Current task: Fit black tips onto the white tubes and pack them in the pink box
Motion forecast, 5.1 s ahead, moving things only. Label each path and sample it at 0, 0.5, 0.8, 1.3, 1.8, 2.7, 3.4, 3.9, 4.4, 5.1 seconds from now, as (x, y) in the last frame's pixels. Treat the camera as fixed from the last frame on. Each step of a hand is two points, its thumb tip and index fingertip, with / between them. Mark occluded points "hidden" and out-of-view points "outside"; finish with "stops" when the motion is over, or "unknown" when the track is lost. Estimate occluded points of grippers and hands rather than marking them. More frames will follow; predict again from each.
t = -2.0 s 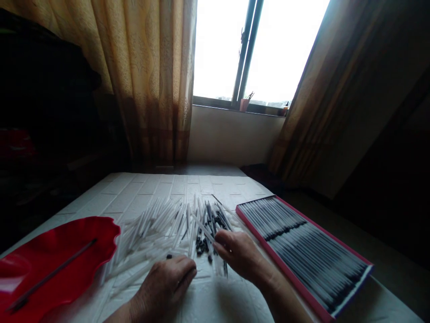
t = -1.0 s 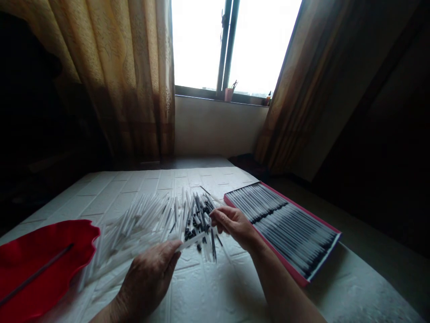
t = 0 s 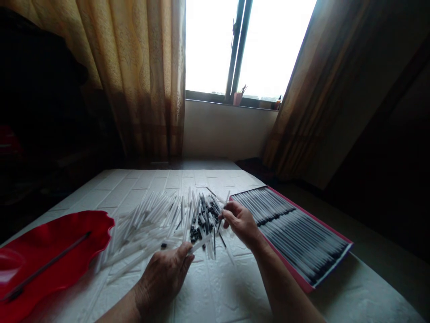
translucent white pen tube: (198, 245) (199, 243) (193, 240) (190, 242) (189, 246) (189, 242) (191, 243) (191, 245) stops
thin ink refill: (223, 214) (223, 206) (207, 223) hidden hidden hidden hidden hidden hidden hidden
left hand: (191, 253)/(193, 254) (190, 253)/(192, 255) (186, 249)/(190, 256) (183, 253)/(184, 260) (181, 258)/(190, 254) (181, 252)/(185, 256) (183, 254)/(187, 256) (183, 254)/(186, 262) stops
right hand: (222, 210)/(223, 216) (218, 209)/(221, 212) (203, 223)/(205, 224) (202, 229)/(191, 222) (198, 233)/(190, 241) (209, 248)/(201, 248) (202, 232)/(199, 232) (201, 238)/(196, 237) (203, 238)/(195, 239) (203, 236)/(199, 240)

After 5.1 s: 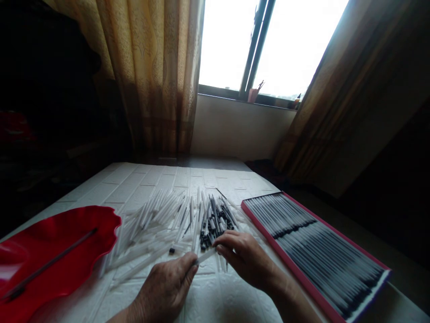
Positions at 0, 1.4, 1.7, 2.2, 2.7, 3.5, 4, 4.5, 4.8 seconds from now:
right hand: (217, 246)/(212, 250) (215, 245)/(216, 256) (213, 243)/(228, 263) (216, 241)/(224, 264) (218, 252)/(215, 253) (217, 244)/(223, 261) (219, 252)/(217, 252) (218, 247)/(221, 258) (217, 244)/(224, 263)

